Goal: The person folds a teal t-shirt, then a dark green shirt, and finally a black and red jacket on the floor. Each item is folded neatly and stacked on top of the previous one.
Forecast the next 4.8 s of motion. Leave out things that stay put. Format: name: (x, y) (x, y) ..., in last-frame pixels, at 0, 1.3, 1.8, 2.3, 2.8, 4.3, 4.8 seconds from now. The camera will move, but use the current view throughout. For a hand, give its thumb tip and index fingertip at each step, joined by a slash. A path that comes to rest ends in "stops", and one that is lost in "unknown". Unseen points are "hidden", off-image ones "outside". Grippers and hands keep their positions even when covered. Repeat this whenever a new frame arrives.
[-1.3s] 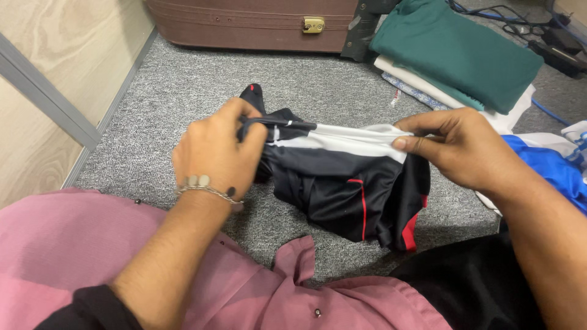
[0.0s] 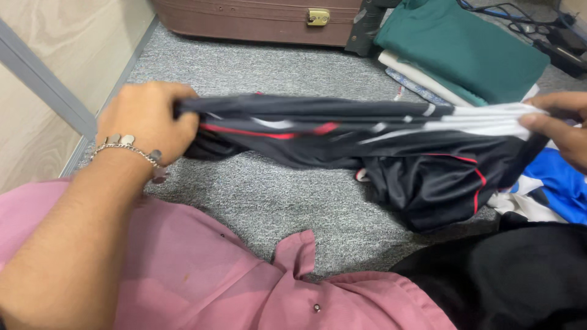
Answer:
black jacket with red and white stripes: (376, 142) (368, 168) (362, 169) (364, 170) (364, 171) (340, 168) (338, 166)
left hand: (181, 121)/(192, 108) (224, 164)/(203, 167) (220, 170)/(218, 158) (221, 180)/(227, 154) (228, 157)/(230, 142) (269, 114)/(266, 111) (268, 118)/(264, 116)
right hand: (522, 123)/(515, 114) (511, 152)/(505, 147) (510, 154)/(506, 149) (512, 153)/(505, 149) (513, 154)/(507, 150) (395, 166)/(387, 158) (393, 169)/(387, 161)

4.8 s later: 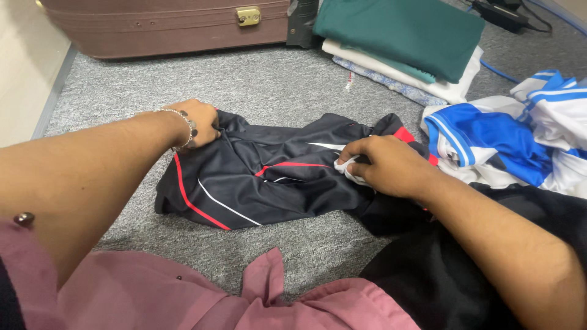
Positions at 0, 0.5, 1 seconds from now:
left hand: (217, 134)/(213, 132) (205, 132)/(205, 126) (219, 119)/(211, 115)
right hand: (347, 171)/(341, 162) (355, 173)/(348, 163) (379, 166)/(371, 153)

